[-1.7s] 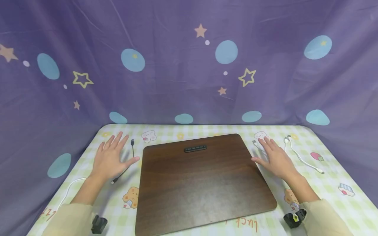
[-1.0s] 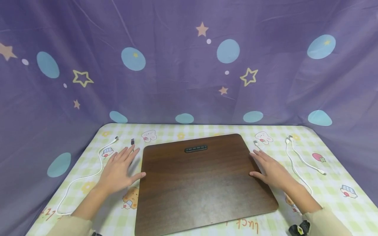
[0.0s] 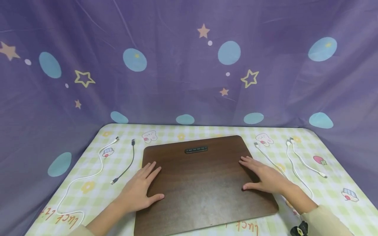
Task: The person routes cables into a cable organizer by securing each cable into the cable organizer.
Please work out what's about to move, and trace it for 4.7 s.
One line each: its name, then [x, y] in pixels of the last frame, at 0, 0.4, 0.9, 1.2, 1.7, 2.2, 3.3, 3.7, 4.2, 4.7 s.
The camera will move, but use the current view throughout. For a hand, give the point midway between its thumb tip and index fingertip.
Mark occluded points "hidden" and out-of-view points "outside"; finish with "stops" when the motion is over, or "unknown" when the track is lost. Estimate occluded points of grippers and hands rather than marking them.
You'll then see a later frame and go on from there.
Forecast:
brown wooden board with cable organizer: [200, 182] [200, 181] [200, 180] [201, 177] stops
left hand: [159, 181] [162, 182] [163, 179] [162, 175] [162, 171] [164, 168] [164, 168] [162, 171] stops

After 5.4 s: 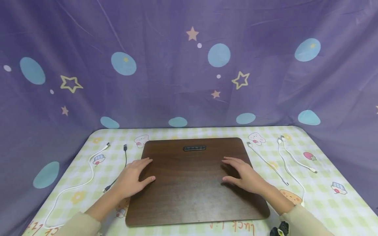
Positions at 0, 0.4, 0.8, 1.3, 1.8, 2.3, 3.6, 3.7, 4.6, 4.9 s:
short black USB cable: [125, 167] [125, 167] [125, 167] [126, 170] [128, 167] [128, 169] [144, 189] [145, 189] [154, 192] [162, 187]
left hand: [149, 169] [136, 158] [126, 150] [120, 149] [120, 150] [121, 149] [127, 146] [128, 145] [143, 136] [148, 136]
right hand: [219, 169] [207, 167] [198, 163] [189, 163] [181, 160] [169, 161] [139, 171] [137, 172] [146, 169] [153, 169]

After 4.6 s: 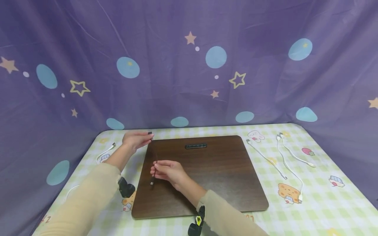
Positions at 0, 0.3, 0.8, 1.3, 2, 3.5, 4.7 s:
short black USB cable: [156, 159] [162, 158] [167, 160] [176, 159] [186, 158] [190, 160] [190, 160]
left hand: [147, 135] [151, 135] [161, 138] [170, 137] [179, 137] [185, 139] [168, 136]
right hand: [150, 165] [156, 165] [164, 170] [172, 171] [183, 169] [188, 174] [182, 168]

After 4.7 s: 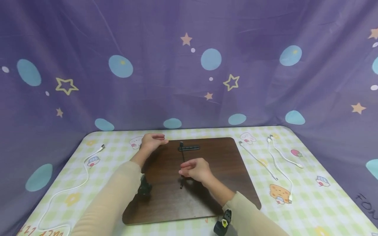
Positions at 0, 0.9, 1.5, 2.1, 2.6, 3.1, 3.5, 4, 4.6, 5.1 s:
long white USB cable: [59, 193] [59, 193] [59, 193] [88, 178] [89, 180] [91, 189] [97, 190] [100, 185] [115, 183] [132, 181]
left hand: [161, 138] [123, 142] [99, 147] [89, 155] [91, 157] [97, 156] [106, 153] [118, 149] [134, 144] [150, 138]
right hand: [175, 170] [160, 173] [152, 175] [149, 176] [147, 176] [142, 176] [139, 177] [136, 177] [137, 170] [149, 165]

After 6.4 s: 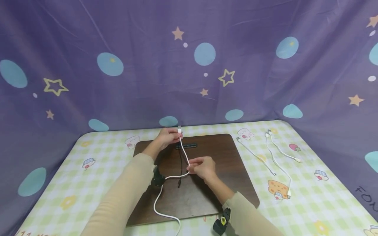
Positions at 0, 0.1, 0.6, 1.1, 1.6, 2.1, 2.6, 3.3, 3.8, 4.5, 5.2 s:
left hand: [177, 134] [177, 135] [177, 136] [178, 138] [179, 140] [179, 140] [179, 137] [172, 140] [171, 144] [173, 148] [180, 151]
right hand: [183, 166] [183, 167] [185, 168] [183, 171] [183, 171] [183, 170] [184, 168] [197, 161] [209, 154] [225, 147] [233, 143]

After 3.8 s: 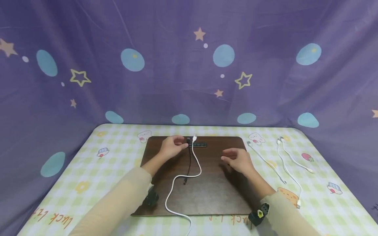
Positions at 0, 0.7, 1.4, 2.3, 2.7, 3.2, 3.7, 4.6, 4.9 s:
short white USB cable: [268, 163] [268, 163] [268, 163] [267, 163] [266, 162] [265, 160] [266, 162] [249, 153] [246, 151]
left hand: [182, 141] [184, 145] [191, 149] [202, 153] [208, 153] [218, 152] [227, 150] [245, 156] [245, 160]
right hand: [219, 155] [235, 150] [244, 146] [248, 148] [249, 149] [248, 149] [247, 148] [237, 138] [234, 135]

